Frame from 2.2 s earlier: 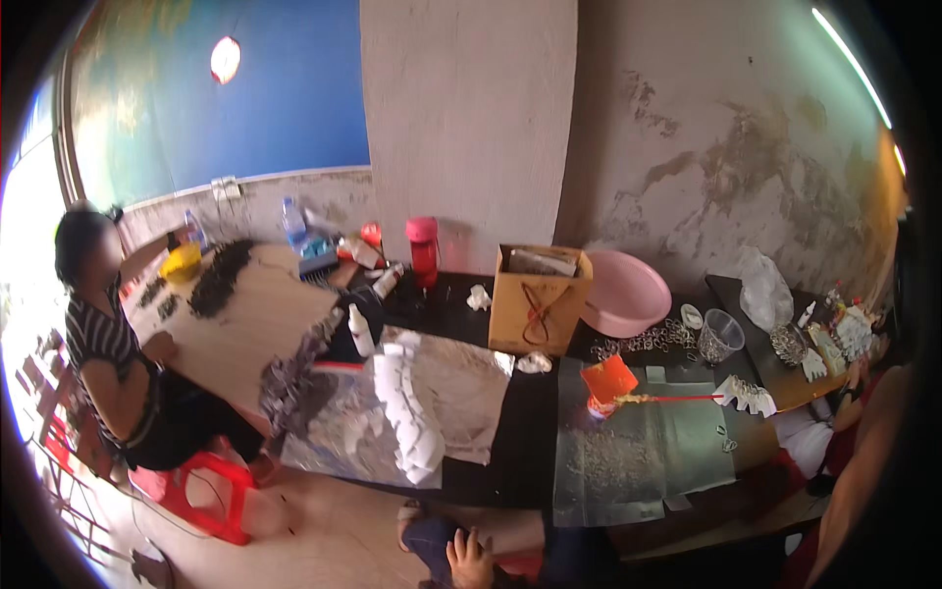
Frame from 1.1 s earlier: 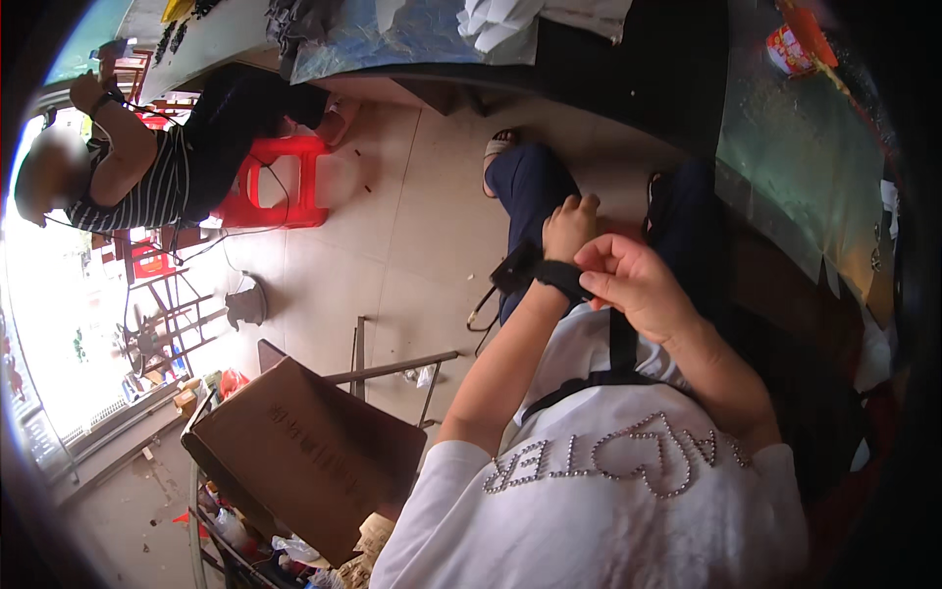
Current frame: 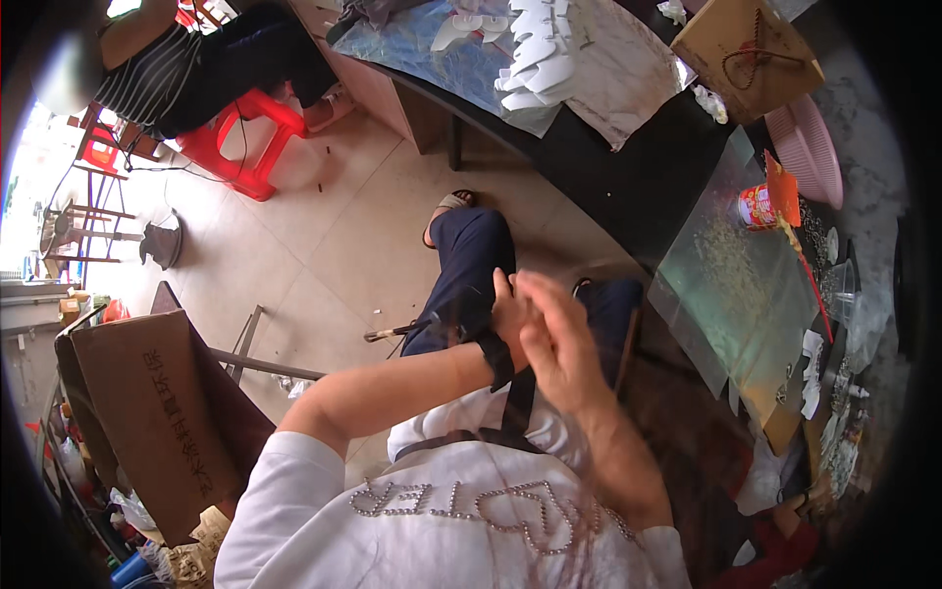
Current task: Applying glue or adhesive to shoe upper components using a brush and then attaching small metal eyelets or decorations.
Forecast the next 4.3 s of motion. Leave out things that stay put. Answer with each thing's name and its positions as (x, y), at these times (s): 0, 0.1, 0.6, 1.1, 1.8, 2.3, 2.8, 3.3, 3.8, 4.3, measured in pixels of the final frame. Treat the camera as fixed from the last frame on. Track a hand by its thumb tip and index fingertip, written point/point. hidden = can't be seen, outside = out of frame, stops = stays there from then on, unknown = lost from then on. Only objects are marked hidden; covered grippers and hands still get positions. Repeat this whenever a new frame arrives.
left hand: (549, 324)/(542, 296) (548, 326)/(542, 299) (534, 302)/(536, 278) (539, 306)/(553, 285) (575, 401)/(582, 388) (532, 182)/(597, 180) (552, 224)/(553, 214) (534, 204)/(546, 212) (524, 338)/(529, 329) (500, 171)/(519, 184)
right hand: (513, 331)/(518, 284) (493, 307)/(495, 278) (476, 329)/(486, 294) (515, 371)/(522, 326) (456, 359)/(476, 324) (524, 299)/(492, 261) (495, 303)/(484, 275) (524, 318)/(498, 297) (560, 358)/(529, 351) (509, 352)/(493, 296)

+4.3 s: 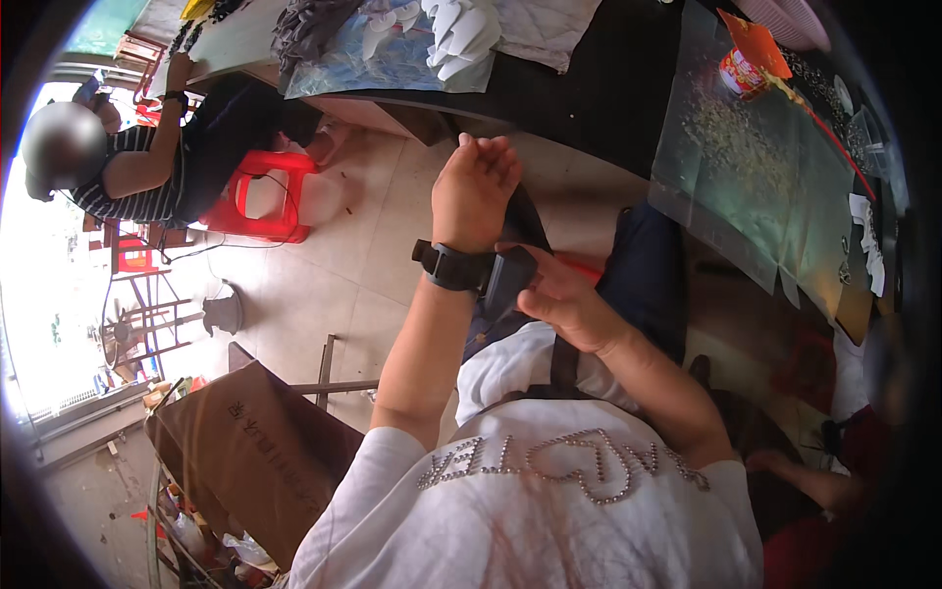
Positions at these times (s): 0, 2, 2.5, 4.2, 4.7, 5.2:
left hand: (465, 137)/(487, 142) (566, 268)/(567, 260) (557, 264)/(558, 257) (665, 325)/(661, 361) (540, 322)/(565, 296) (725, 353)/(751, 315)
right hand: (521, 300)/(499, 253) (635, 288)/(611, 296) (692, 317)/(672, 314) (823, 314)/(830, 296) (853, 343)/(859, 322) (868, 352)/(866, 311)

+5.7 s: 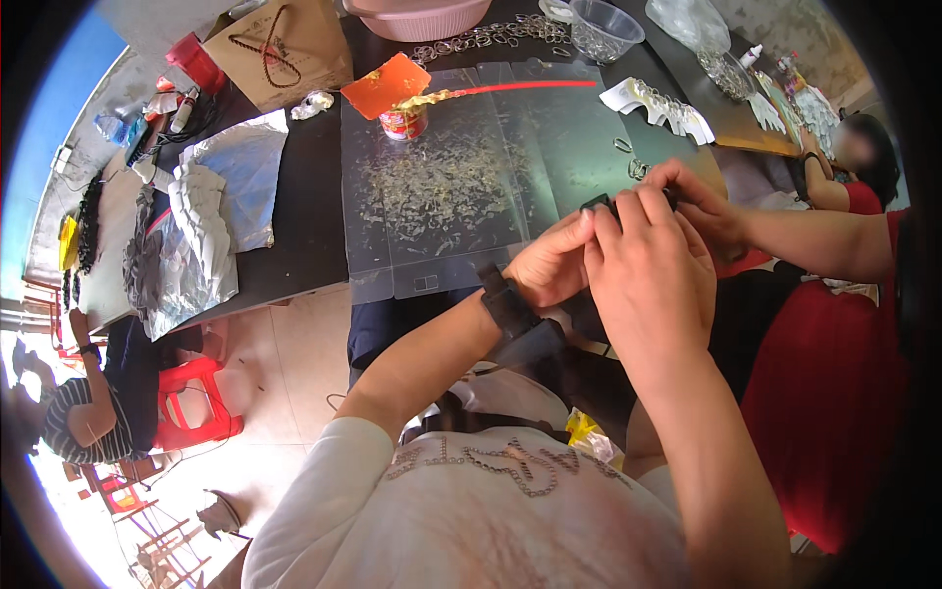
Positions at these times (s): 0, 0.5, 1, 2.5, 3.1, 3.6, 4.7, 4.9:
left hand: (587, 211)/(631, 207) (594, 230)/(613, 215) (591, 249)/(610, 247) (504, 296)/(526, 280) (494, 324)/(527, 331) (421, 316)/(492, 248) (348, 174)/(348, 168) (339, 182)/(338, 172)
right hand: (687, 224)/(686, 209) (609, 247)/(615, 241) (599, 276)/(601, 269) (316, 310)/(303, 316) (319, 371)/(307, 374) (442, 168)/(407, 167) (357, 322)/(359, 265) (355, 318)/(351, 271)

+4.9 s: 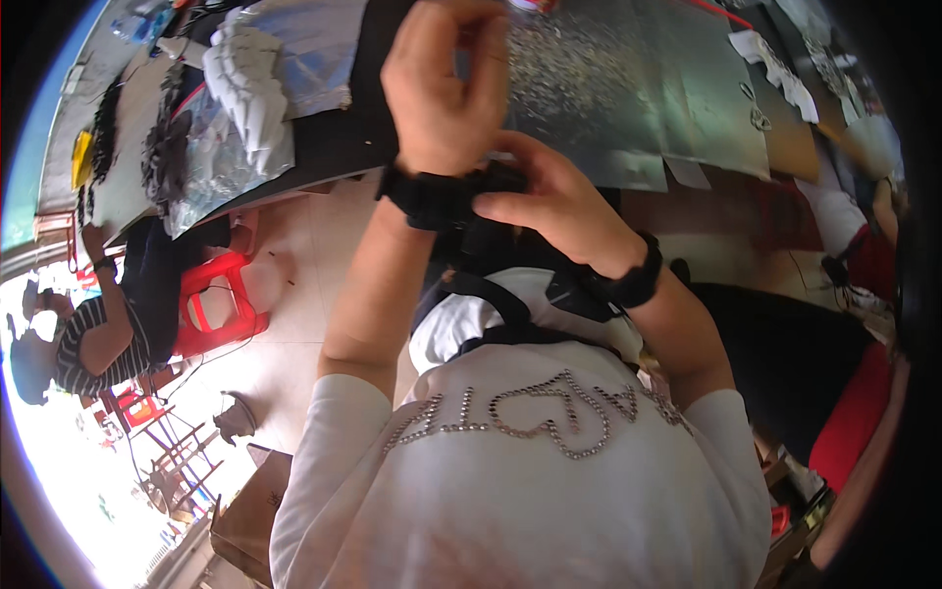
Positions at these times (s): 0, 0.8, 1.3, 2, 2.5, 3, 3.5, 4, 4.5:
white notched shoe upper piece: hidden hidden hidden hidden hidden (241, 98) (569, 110) (546, 50) (546, 44)
left hand: (494, 22)/(492, 11) (618, 255)/(606, 206) (506, 209)/(513, 180) (268, 113)/(230, 106) (207, 119)/(206, 124) (215, 173)/(231, 132) (466, 93)/(475, 73) (472, 50)/(468, 23) (521, 119)/(500, 59)
right hand: (481, 202)/(470, 143) (586, 102)/(577, 87) (653, 193)/(640, 169) (650, 122)/(618, 131) (266, 112)/(272, 125) (246, 131)/(260, 149) (619, 110)/(574, 125) (609, 48)/(607, 59) (611, 97)/(606, 62)

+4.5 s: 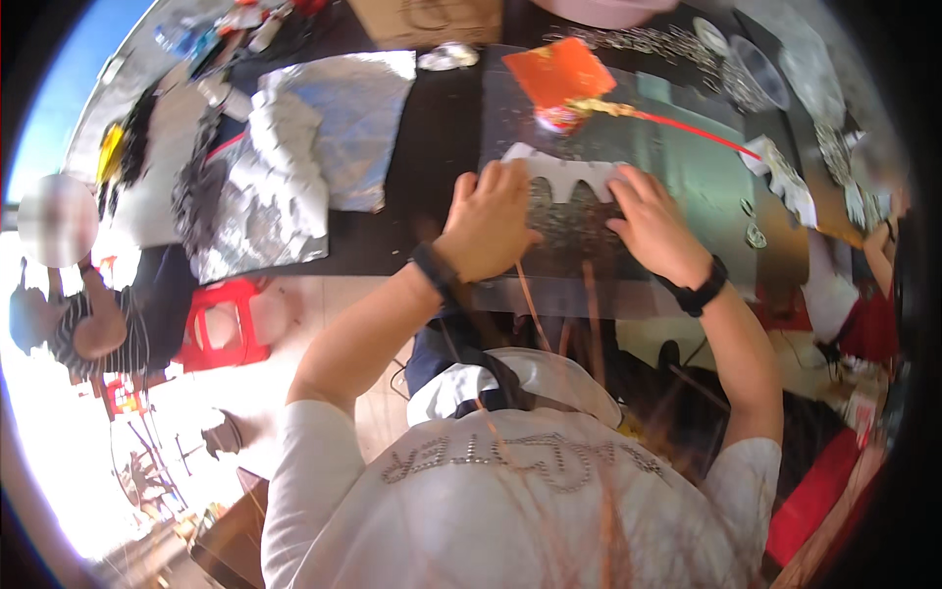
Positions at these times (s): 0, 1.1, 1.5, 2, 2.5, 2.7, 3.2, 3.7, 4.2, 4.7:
red-handled glue brush: (668, 122) (668, 122) (668, 122) (668, 122) (668, 122) (668, 122) (668, 122) (686, 135) (678, 118) (688, 107)
white notched shoe upper piece: hidden (245, 189) (400, 191) (571, 247) (574, 229) stops
left hand: (533, 239)/(522, 180) (220, 200)/(229, 192) (447, 291)/(449, 260) (510, 239)/(515, 205) (516, 234)/(497, 215) (502, 230)/(482, 210) (522, 155)/(539, 100) (550, 87)/(561, 80) (556, 70)/(554, 70) (557, 75)/(555, 75)
right hand: (617, 222)/(617, 189) (444, 332)/(428, 306) (435, 234)/(419, 250) (622, 247)/(617, 262) (628, 231)/(638, 213) (634, 263)/(640, 245) (685, 207)/(657, 202) (684, 132)/(665, 128) (646, 104)/(632, 106) (664, 90)/(648, 99)

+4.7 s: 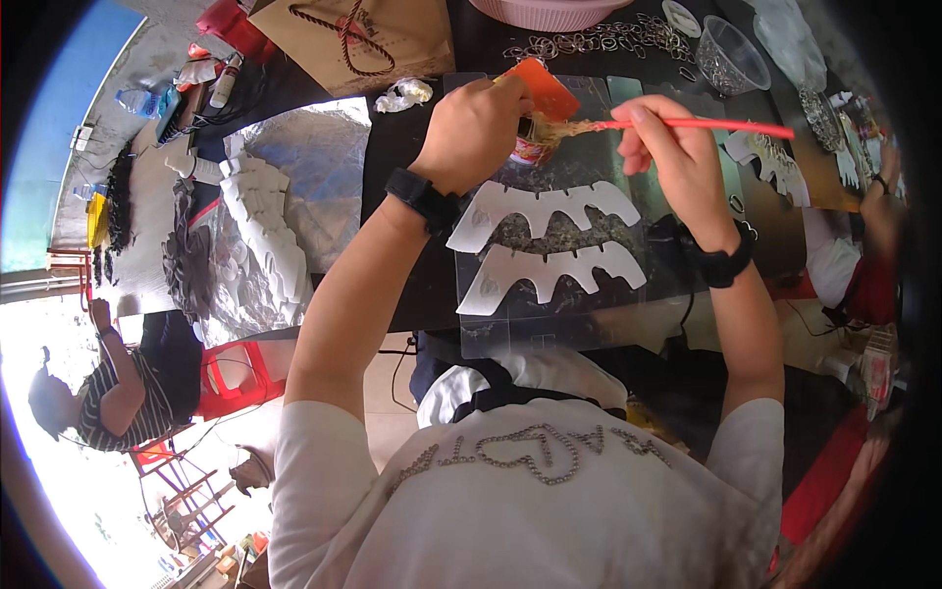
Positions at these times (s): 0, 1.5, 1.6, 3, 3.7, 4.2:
red-handled glue brush: (662, 124) (668, 139) (669, 139) (633, 196) (685, 199) (749, 191)
left hand: (517, 103)/(515, 103) (523, 122)/(522, 110) (523, 123)/(522, 111) (550, 307)/(541, 246) (555, 296)/(539, 235) (553, 296)/(540, 235)
right hand: (634, 110)/(617, 121) (703, 131)/(686, 139) (707, 137)/(691, 143) (656, 173)/(637, 186) (702, 197)/(690, 195) (768, 211)/(753, 197)

